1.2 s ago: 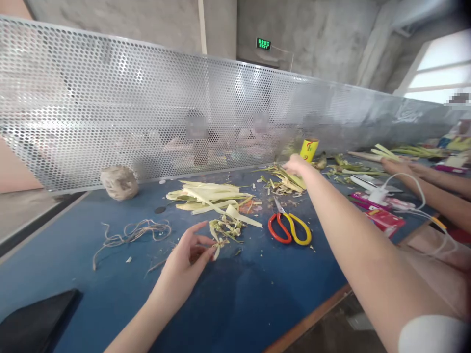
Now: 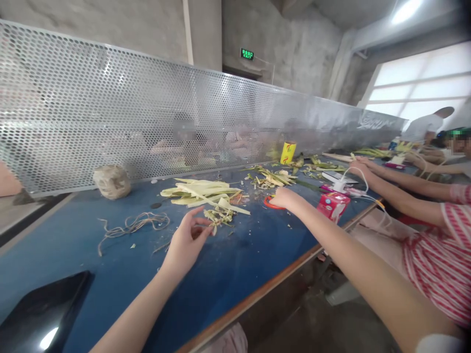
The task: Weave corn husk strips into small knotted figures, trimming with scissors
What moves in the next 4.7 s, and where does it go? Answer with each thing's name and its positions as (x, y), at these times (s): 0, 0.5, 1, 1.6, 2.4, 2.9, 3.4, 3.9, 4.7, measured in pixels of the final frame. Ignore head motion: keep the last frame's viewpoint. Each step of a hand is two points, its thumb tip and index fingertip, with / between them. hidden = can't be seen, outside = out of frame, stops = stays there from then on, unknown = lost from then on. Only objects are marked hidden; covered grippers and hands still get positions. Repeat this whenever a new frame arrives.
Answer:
red and yellow handled scissors: (271, 202) (234, 190) (246, 213) (244, 218) stops
small knotted corn husk figure: (214, 227) (200, 213) (192, 209) (189, 206) (196, 205) stops
left hand: (214, 226)/(204, 209) (204, 214)/(195, 205) (199, 215)/(198, 209) (189, 216)/(183, 206) (198, 212)/(186, 202) stops
right hand: (272, 204)/(275, 205) (231, 181)/(229, 198) (239, 198)/(244, 224) (236, 199)/(238, 233) (232, 202)/(235, 243) (233, 199)/(239, 242) (234, 198)/(239, 240) (235, 197)/(240, 237) (237, 194)/(242, 233)

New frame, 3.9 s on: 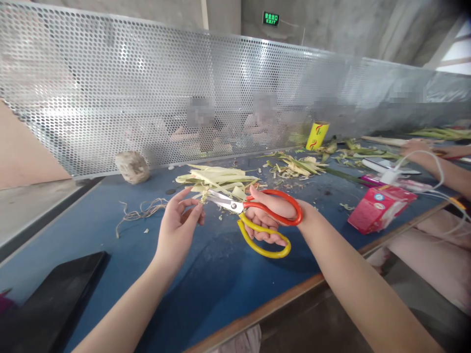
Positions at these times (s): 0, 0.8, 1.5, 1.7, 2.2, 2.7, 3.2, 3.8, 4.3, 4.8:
red and yellow handled scissors: (255, 214) (256, 213) (257, 216) (256, 214) (249, 214) (230, 226) (222, 250) stops
small knotted corn husk figure: (204, 195) (203, 197) (205, 197) (201, 195) (200, 195) (190, 191) (193, 193) (194, 193) (196, 195) (199, 195)
left hand: (203, 204)/(192, 189) (203, 204)/(194, 190) (205, 204)/(195, 190) (202, 203)/(191, 190) (202, 203)/(189, 190) (191, 199)/(176, 186) (194, 202)/(179, 187) (194, 203)/(180, 188) (197, 204)/(183, 189) (199, 203)/(184, 188)
right hand: (249, 186)/(253, 234) (251, 183)/(254, 230) (250, 185)/(254, 235) (247, 189)/(250, 232) (227, 209)/(242, 222) (229, 229)/(230, 213) (237, 208)/(230, 210) (235, 209)/(230, 210) (235, 214)/(233, 217) (232, 203)/(232, 206)

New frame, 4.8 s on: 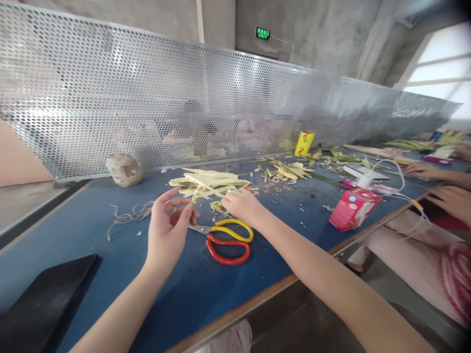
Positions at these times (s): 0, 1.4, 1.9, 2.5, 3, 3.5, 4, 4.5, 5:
small knotted corn husk figure: (194, 197) (219, 210) (208, 201) (209, 199) (205, 203) (209, 205) (191, 201) (175, 202) (150, 196)
left hand: (194, 204)/(180, 191) (212, 216)/(201, 192) (202, 208)/(187, 190) (202, 206)/(189, 193) (199, 207)/(183, 193) (198, 211)/(182, 193) (193, 207)/(174, 192) (179, 203)/(164, 196) (155, 201)/(129, 198)
right hand: (225, 205)/(225, 209) (218, 212)/(222, 210) (217, 211)/(220, 210) (220, 185)/(217, 191) (208, 206)/(205, 207) (212, 201)/(209, 206) (205, 215)/(195, 200) (223, 245)/(218, 234) (238, 233)/(225, 225)

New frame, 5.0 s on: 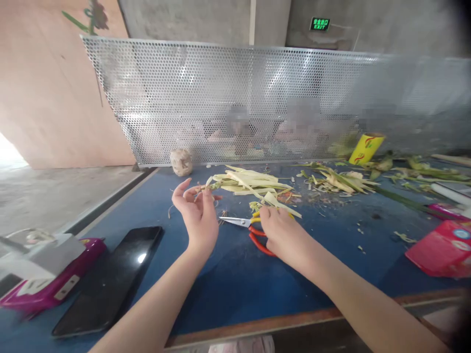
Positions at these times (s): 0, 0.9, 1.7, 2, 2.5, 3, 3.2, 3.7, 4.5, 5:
red and yellow handled scissors: (256, 230) (257, 215) (262, 214) (263, 217) (263, 215) (317, 174) (336, 181) (320, 179) (318, 211) (330, 213)
small knotted corn husk figure: (207, 184) (214, 189) (225, 191) (224, 191) (223, 189) (228, 189) (232, 190) (238, 197) (246, 209) (249, 211)
left hand: (210, 189)/(192, 184) (218, 193)/(194, 177) (229, 194)/(204, 176) (228, 193)/(205, 177) (230, 192)/(205, 176) (232, 192)/(209, 176) (235, 193)/(212, 177) (234, 194)/(218, 184) (250, 205)/(237, 186) (252, 209)/(234, 186)
right hand: (279, 236)/(266, 224) (249, 223)/(265, 206) (245, 222)/(263, 206) (247, 222)/(263, 206) (246, 220)/(262, 206) (327, 152)/(312, 176) (363, 151)/(336, 173) (331, 158)/(310, 179) (313, 203)/(323, 202) (250, 208)/(244, 209)

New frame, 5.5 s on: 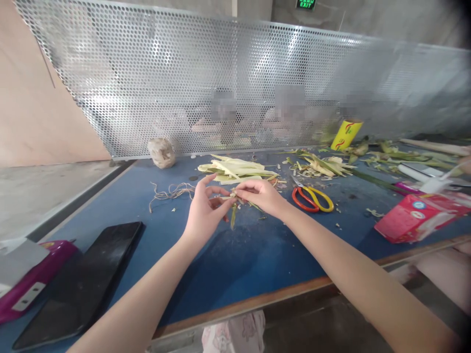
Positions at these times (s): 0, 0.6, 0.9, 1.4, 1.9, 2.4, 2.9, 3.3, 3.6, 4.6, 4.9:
small knotted corn husk figure: (235, 201) (233, 199) (234, 198) (237, 196) (235, 193) (235, 185) (234, 186) (234, 192) (234, 188) (233, 192) (232, 193)
left hand: (237, 199)/(218, 177) (234, 196)/(216, 170) (234, 196)/(216, 169) (240, 200)/(219, 175) (240, 202)/(220, 177) (230, 191)/(215, 176) (230, 191)/(221, 179) (235, 196)/(224, 182) (232, 196)/(216, 171) (233, 201)/(212, 168) (234, 202)/(208, 166)
right hand: (234, 193)/(233, 198) (235, 197)/(234, 196) (236, 198)/(234, 195) (238, 191)/(238, 189) (238, 193)/(236, 188) (243, 189)/(237, 189) (240, 189)/(238, 190) (239, 191)/(231, 191) (240, 191)/(233, 192) (236, 192)/(238, 203) (235, 194)/(237, 201)

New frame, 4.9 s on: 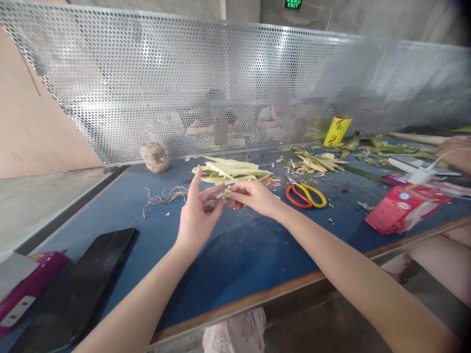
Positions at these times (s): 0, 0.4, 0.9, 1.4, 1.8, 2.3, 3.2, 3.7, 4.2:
small knotted corn husk figure: (225, 194) (226, 196) (230, 201) (236, 200) (236, 200) (236, 200) hidden hidden hidden
wide pale corn husk strip: hidden hidden hidden (259, 190) (257, 189) (262, 180) (249, 212) (231, 218) (225, 215)
left hand: (226, 203)/(199, 168) (229, 206)/(206, 171) (231, 208)/(208, 172) (228, 207)/(218, 186) (225, 207)/(219, 189) (226, 205)/(219, 189) (226, 200)/(205, 178) (214, 192)/(198, 176) (206, 188)/(188, 177)
right hand: (227, 195)/(230, 203) (228, 193)/(232, 203) (228, 195)/(232, 201) (250, 172)/(253, 174) (251, 179)/(248, 178) (252, 172)/(248, 166) (236, 206)/(224, 212) (257, 187)/(250, 185) (236, 221)/(230, 218)

